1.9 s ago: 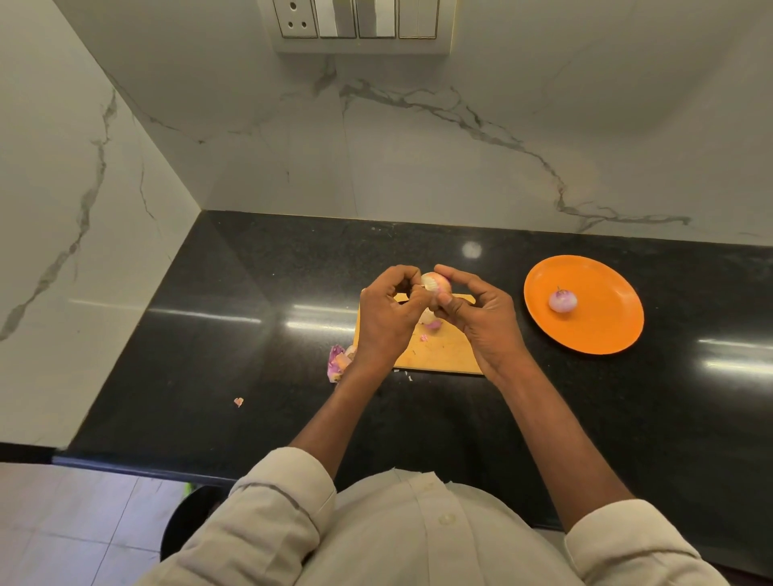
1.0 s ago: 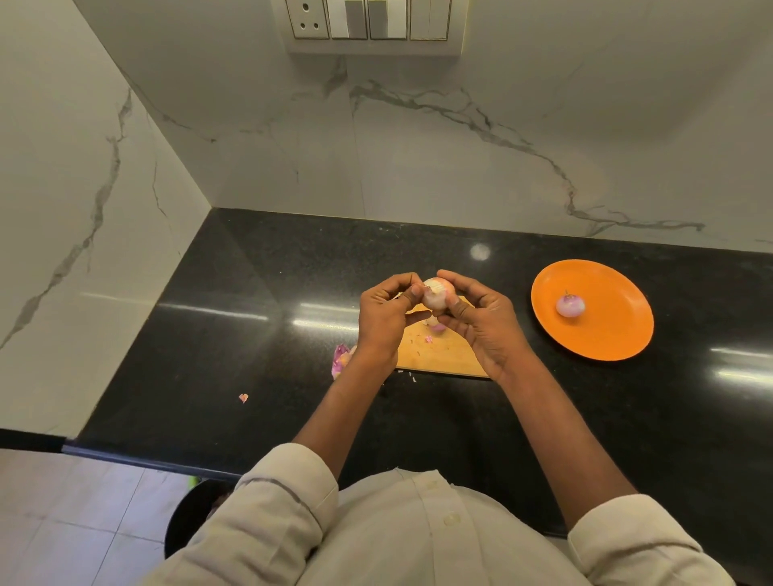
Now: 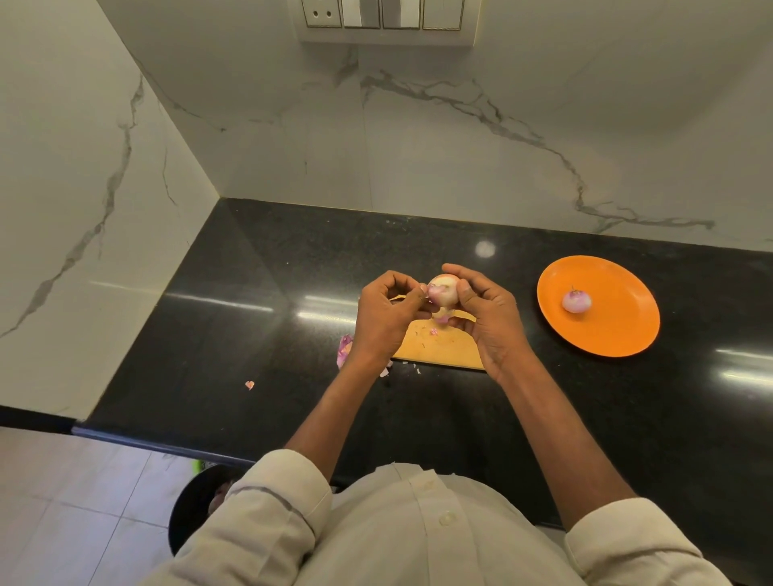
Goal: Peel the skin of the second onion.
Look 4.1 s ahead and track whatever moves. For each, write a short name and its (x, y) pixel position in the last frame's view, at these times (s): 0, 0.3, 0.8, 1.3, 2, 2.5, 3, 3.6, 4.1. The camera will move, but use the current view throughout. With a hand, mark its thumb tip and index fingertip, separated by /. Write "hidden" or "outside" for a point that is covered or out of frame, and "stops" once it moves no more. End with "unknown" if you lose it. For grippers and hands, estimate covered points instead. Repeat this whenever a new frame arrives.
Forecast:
left hand: (423, 289)/(418, 291) (425, 296)/(420, 288) (421, 295)/(419, 281) (437, 289)/(437, 280) (439, 288)/(437, 284) (436, 292)/(437, 285) (433, 279)/(435, 271) (445, 285)/(440, 283) (436, 276)/(435, 273)
right hand: (459, 285)/(446, 271) (460, 289)/(442, 282) (455, 279)/(444, 272) (465, 280)/(454, 275) (461, 274)/(453, 268) (461, 276)/(453, 269) (467, 268)/(457, 262) (460, 274)/(453, 266) (464, 267)/(457, 259)

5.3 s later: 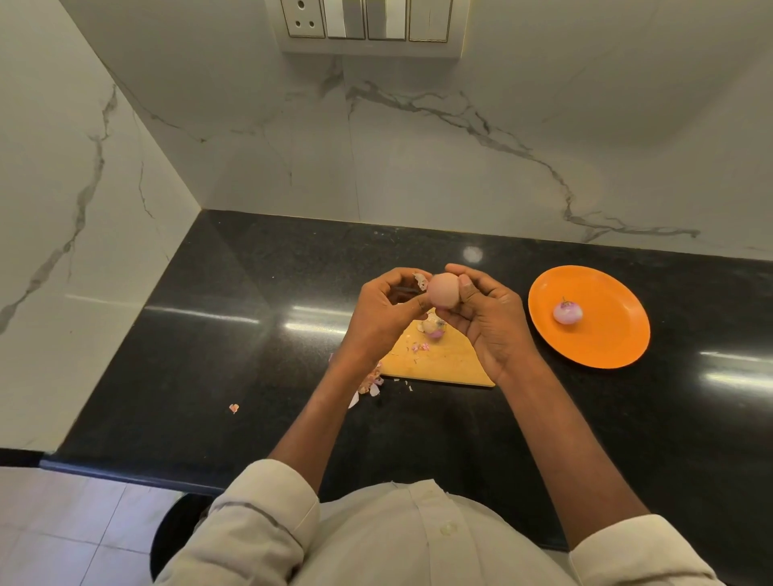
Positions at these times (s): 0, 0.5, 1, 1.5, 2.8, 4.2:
small red onion: (443, 290) (443, 288) (446, 288) (438, 293) (438, 303) (445, 308)
left hand: (432, 296)/(427, 281) (431, 289)/(424, 291) (418, 286)/(419, 287) (414, 285)/(417, 291) (411, 294)/(422, 299) (438, 305)/(433, 301)
right hand: (459, 284)/(450, 271) (457, 285)/(454, 270) (462, 284)/(456, 271) (455, 288)/(442, 276) (446, 300)/(437, 293) (451, 303)/(444, 287)

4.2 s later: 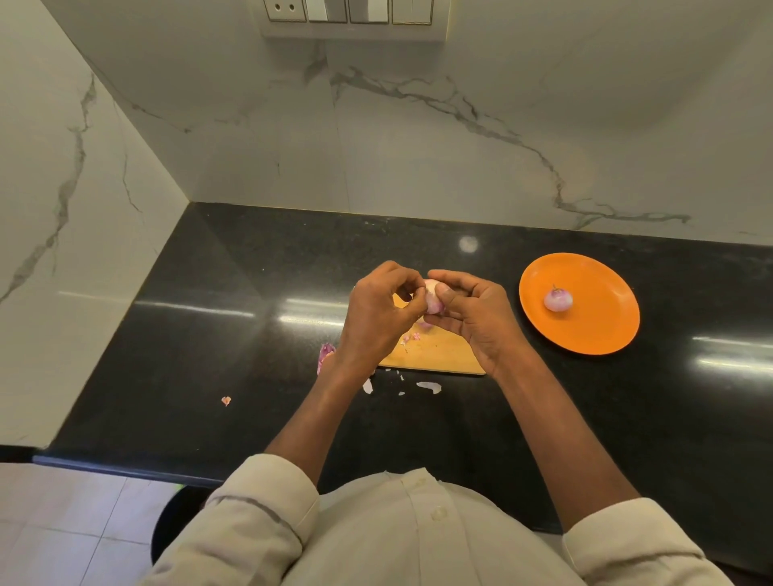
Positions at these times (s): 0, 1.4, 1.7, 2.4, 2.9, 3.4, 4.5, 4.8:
small red onion: (434, 297) (434, 285) (429, 282) (432, 282) (430, 285) (433, 286) (436, 294) (434, 294)
left hand: (426, 294)/(421, 290) (419, 282)/(418, 276) (424, 287)/(415, 278) (403, 277)/(416, 278) (412, 286)/(414, 288) (411, 289)/(417, 293) (433, 294)/(424, 287) (426, 290)/(420, 289)

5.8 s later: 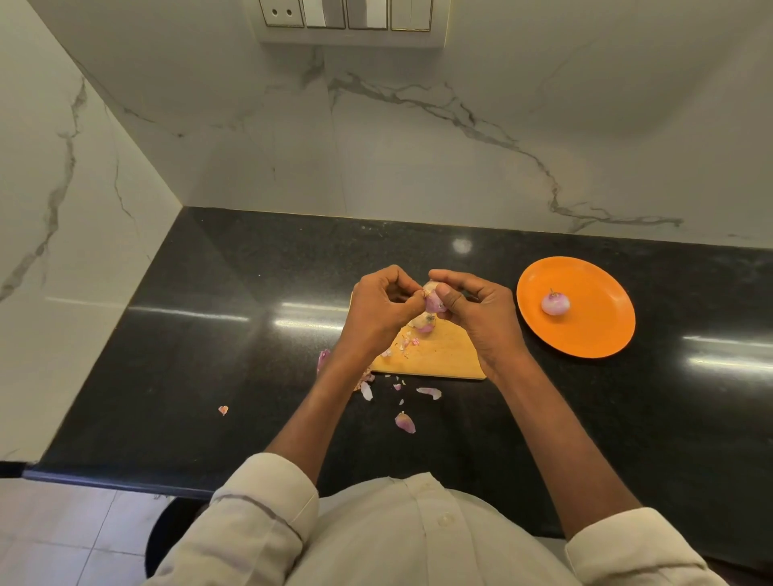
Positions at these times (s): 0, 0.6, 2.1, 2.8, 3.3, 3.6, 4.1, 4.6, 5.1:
left hand: (425, 297)/(420, 294) (411, 284)/(411, 278) (431, 294)/(422, 291) (423, 299)/(415, 298) (418, 300)/(411, 298) (421, 286)/(424, 282) (431, 296)/(428, 287) (425, 295)/(421, 283) (408, 312)/(413, 305)
right hand: (439, 290)/(435, 273) (442, 281)/(439, 264) (446, 282)/(446, 264) (432, 289)/(435, 270) (440, 286)/(440, 270) (448, 280)/(449, 267) (451, 285)/(448, 274) (447, 281)/(440, 275) (440, 301)/(432, 304)

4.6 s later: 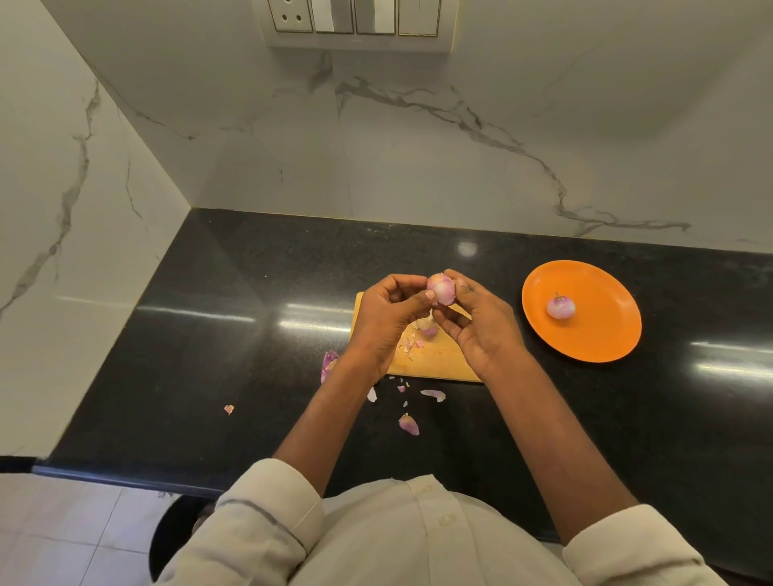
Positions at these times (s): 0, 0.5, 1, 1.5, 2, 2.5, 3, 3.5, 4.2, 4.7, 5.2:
small red onion: (441, 289) (436, 309) (440, 313) (438, 303) (441, 296) (443, 288) (440, 285) (435, 286) stops
left hand: (430, 297)/(425, 285) (412, 314)/(418, 307) (430, 312)/(430, 300) (433, 303)/(425, 302) (434, 295)/(425, 294) (431, 290)/(425, 282) (436, 286)/(428, 284) (429, 288)/(423, 289) (423, 290)/(424, 281) (412, 280)/(412, 280) (413, 280)/(412, 284)
right hand: (452, 284)/(445, 277) (445, 304)/(436, 307) (446, 309)/(443, 295) (435, 301)/(434, 285) (440, 297)/(441, 279) (444, 289)/(448, 273) (447, 283)/(448, 267) (441, 286)/(440, 268) stops

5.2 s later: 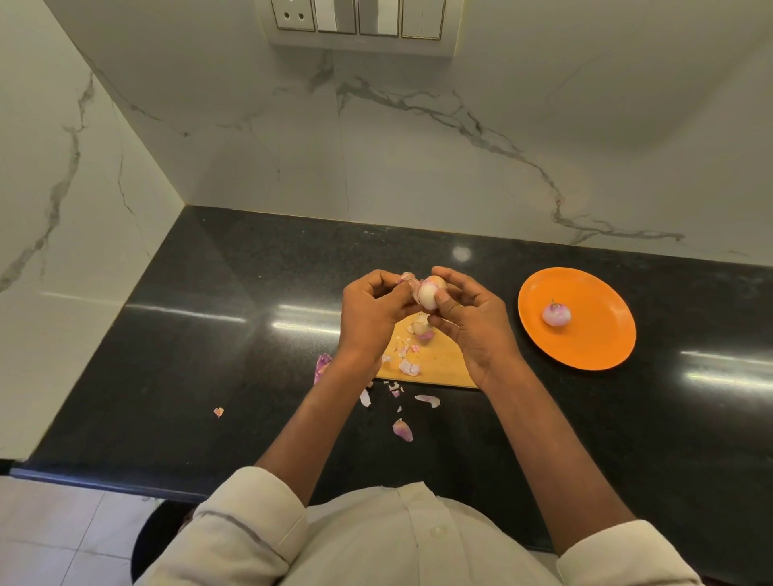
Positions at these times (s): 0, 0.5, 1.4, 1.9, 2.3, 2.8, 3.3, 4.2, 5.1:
small red onion: (431, 292) (431, 303) (434, 324) (433, 323) (433, 315) (430, 318) (423, 309) (428, 301) (430, 312)
left hand: (411, 284)/(410, 287) (413, 304)/(418, 296) (399, 323)/(406, 313) (426, 321)/(424, 309) (428, 316)/(421, 305) (420, 319)/(419, 305) (407, 307)/(408, 290) (413, 303)/(416, 298) (403, 317)/(411, 316)
right hand: (436, 296)/(436, 272) (437, 298)/(429, 285) (435, 326)/(439, 309) (438, 312)/(436, 302) (436, 305)/(432, 293) (429, 309)/(428, 295) (432, 303)/(432, 290) (438, 299)/(436, 285) (432, 315)/(426, 306)

